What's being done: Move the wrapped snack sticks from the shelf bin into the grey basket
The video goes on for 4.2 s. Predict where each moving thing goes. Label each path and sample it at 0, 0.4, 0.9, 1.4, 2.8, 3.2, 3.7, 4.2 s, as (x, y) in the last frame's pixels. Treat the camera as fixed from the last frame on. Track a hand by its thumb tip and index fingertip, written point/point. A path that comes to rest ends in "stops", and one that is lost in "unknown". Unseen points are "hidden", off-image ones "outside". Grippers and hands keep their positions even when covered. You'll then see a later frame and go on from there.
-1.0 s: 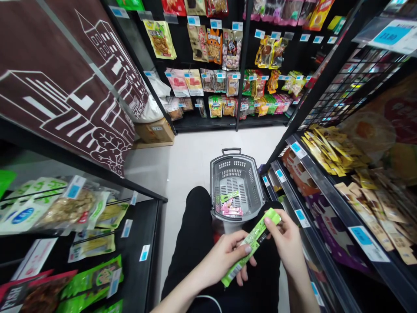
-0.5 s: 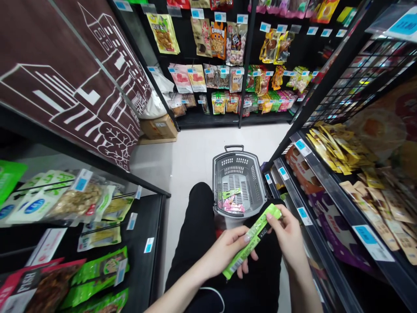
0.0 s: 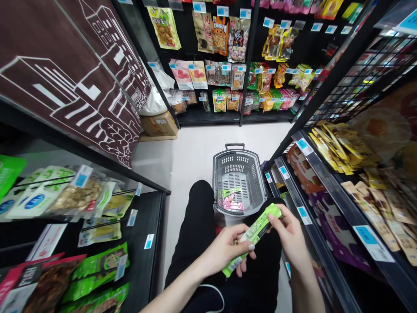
green wrapped snack stick: (252, 237) (258, 229) (256, 231) (243, 231) (235, 250) (229, 268) (236, 253) (242, 224)
left hand: (257, 243)/(255, 242) (243, 242)/(249, 244) (240, 258)/(244, 243) (216, 219)/(215, 217) (221, 260)/(222, 261) (231, 277)/(230, 276) (215, 271)/(227, 254) (218, 227)/(223, 217)
right hand: (267, 214)/(267, 212) (278, 214)/(276, 209) (273, 215)/(272, 210) (260, 242)/(257, 242) (234, 251)/(239, 248) (245, 251)/(242, 259) (256, 238)/(251, 244) (262, 219)/(262, 220)

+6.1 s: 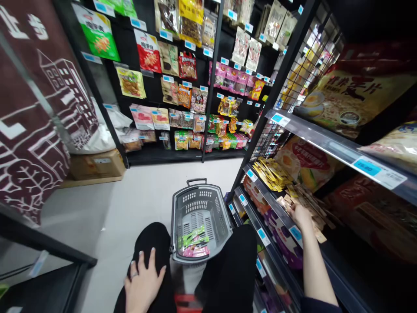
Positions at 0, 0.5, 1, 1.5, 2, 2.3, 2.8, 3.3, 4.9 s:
beige wrapped snack stick: (289, 206) (279, 219) (219, 234) (207, 237) (204, 242) (209, 247) (208, 259) (207, 264) (208, 229)
left hand: (160, 266)/(152, 250) (171, 261)/(177, 246) (202, 248)/(197, 240) (185, 246)/(187, 244) (193, 255)/(194, 246) (206, 255)/(207, 257) (197, 287)/(203, 289) (195, 298)/(206, 285) (161, 262)/(157, 275)
right hand: (289, 209)/(290, 211) (281, 228)/(275, 225) (245, 227)/(233, 224) (230, 242)/(228, 235) (222, 238)/(224, 229) (219, 242)/(216, 237) (225, 233)/(222, 234) (222, 240)/(220, 241) (226, 226)/(224, 222)

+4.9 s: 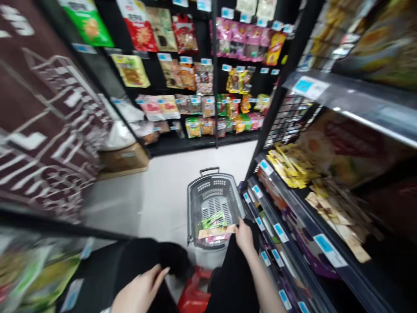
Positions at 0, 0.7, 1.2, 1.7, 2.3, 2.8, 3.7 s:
beige wrapped snack stick: (217, 231) (228, 221) hidden hidden hidden hidden hidden
beige wrapped snack stick: hidden (339, 213) (258, 231) (169, 282) (160, 302) outside outside
right hand: (238, 226)/(236, 222) (343, 229)/(348, 228) (261, 239)/(251, 246) (225, 249)/(221, 237) (218, 272)/(216, 287) (219, 271)/(217, 276) (233, 255)/(233, 259)

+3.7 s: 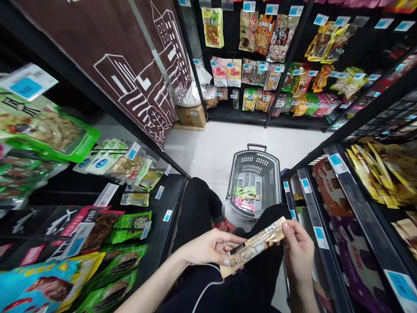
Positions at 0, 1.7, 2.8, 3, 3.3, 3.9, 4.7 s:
beige wrapped snack stick: (254, 247) (257, 195) (277, 194) (277, 194) hidden hidden hidden
beige wrapped snack stick: hidden hidden outside outside (307, 236) (263, 230) (259, 230)
left hand: (232, 271)/(248, 242) (222, 216)/(222, 217) unknown
right hand: (283, 224)/(280, 227) (270, 199)/(270, 199) outside outside (353, 244)/(334, 242) (285, 242)/(279, 234) (275, 239)/(280, 245)

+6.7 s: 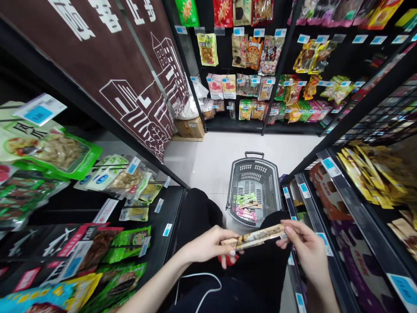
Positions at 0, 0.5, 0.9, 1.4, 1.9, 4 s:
beige wrapped snack stick: (255, 237) (254, 246) (251, 241) (257, 227) (257, 227) (261, 207)
left hand: (240, 252)/(245, 250) (221, 240)/(233, 235) (231, 250)/(233, 233) (235, 224)/(237, 218) (237, 235)/(237, 228) (234, 232)/(236, 227)
right hand: (284, 226)/(279, 222) (290, 260)/(281, 255) (277, 240)/(278, 232) (285, 225)/(291, 217) (282, 215)/(288, 209) outside

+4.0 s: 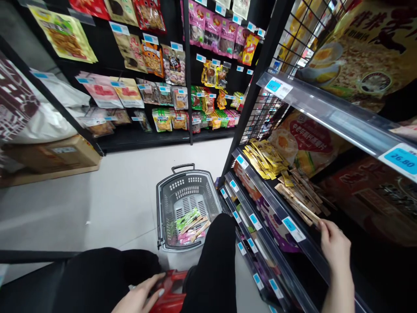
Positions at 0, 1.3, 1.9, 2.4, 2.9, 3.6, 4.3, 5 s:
beige wrapped snack stick: (301, 205) (176, 280) (167, 276) (171, 277) (164, 291) (176, 277) (179, 286) (181, 288)
left hand: (163, 285)/(168, 274) (155, 303)/(162, 293) (149, 289)/(131, 292) outside/(146, 279) outside/(160, 290) outside/(168, 295) outside/(157, 301) outside/(158, 298)
right hand: (321, 222)/(316, 222) (209, 269)/(209, 271) (190, 269)/(202, 248) (206, 254)/(207, 238) (191, 267)/(187, 261) (204, 239)/(201, 237) (207, 263)/(207, 245) (213, 261)/(216, 246)

